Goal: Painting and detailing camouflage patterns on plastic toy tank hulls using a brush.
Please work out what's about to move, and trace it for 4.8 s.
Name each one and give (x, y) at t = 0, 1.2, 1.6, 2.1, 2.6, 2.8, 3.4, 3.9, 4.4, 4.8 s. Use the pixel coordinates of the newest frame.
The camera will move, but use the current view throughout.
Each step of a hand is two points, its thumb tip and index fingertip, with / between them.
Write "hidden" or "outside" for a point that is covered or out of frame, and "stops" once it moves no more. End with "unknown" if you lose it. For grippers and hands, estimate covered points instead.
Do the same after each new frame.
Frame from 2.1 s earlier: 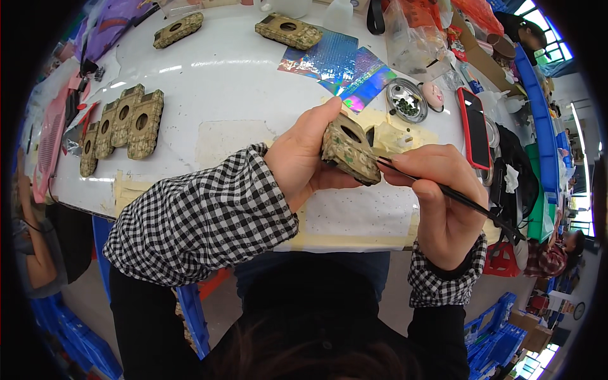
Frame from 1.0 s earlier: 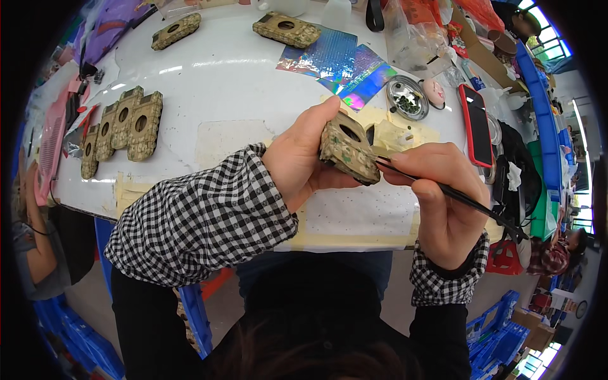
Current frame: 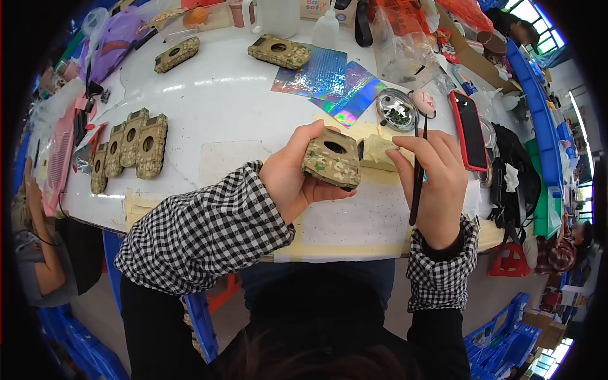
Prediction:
black tweezers: (418, 169) (427, 175) (424, 174) (442, 173) (441, 208) (408, 224) (378, 213) (378, 212) (394, 207) (446, 190)
right hand: (398, 154)/(407, 140) (398, 156)/(393, 153) (397, 156)/(393, 152) (422, 142)/(431, 141) (444, 229)/(445, 157) (382, 231)/(394, 199) (350, 218)/(348, 211) (350, 217)/(348, 211) (373, 208)/(368, 203) (439, 190)/(420, 177)

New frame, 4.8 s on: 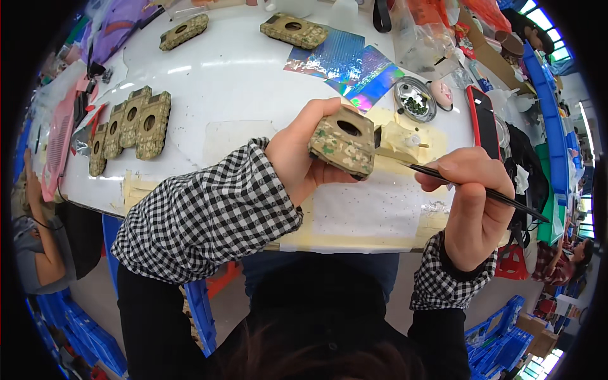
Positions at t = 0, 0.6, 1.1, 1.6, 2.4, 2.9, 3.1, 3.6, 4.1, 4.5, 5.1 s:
black tweezers: (470, 187) (457, 172) stops
right hand: (463, 187)/(443, 170) (416, 169)/(406, 155) (407, 174)/(402, 156) (406, 176)/(403, 155) (409, 174)/(403, 156) (411, 173)/(403, 156) (411, 174)/(403, 157) (405, 177)/(401, 157) (412, 173)/(404, 156) (421, 172)/(405, 153) (416, 170)/(403, 156)

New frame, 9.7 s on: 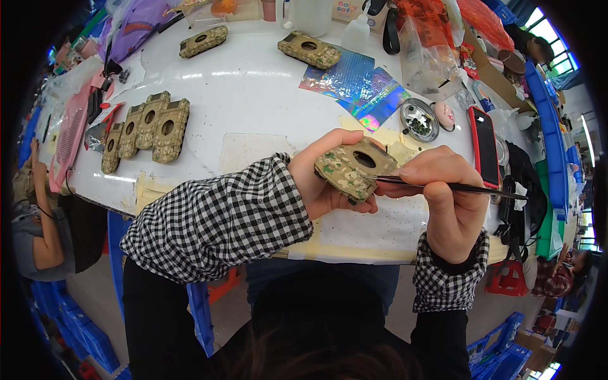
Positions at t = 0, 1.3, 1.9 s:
camouflage toy tank hull: (355, 169) (351, 148) (360, 148)
left hand: (356, 128)/(383, 156) (329, 102)/(357, 110) (340, 106)/(356, 100)
right hand: (424, 184)/(407, 174) (432, 192)/(425, 144) (437, 199)/(425, 166)

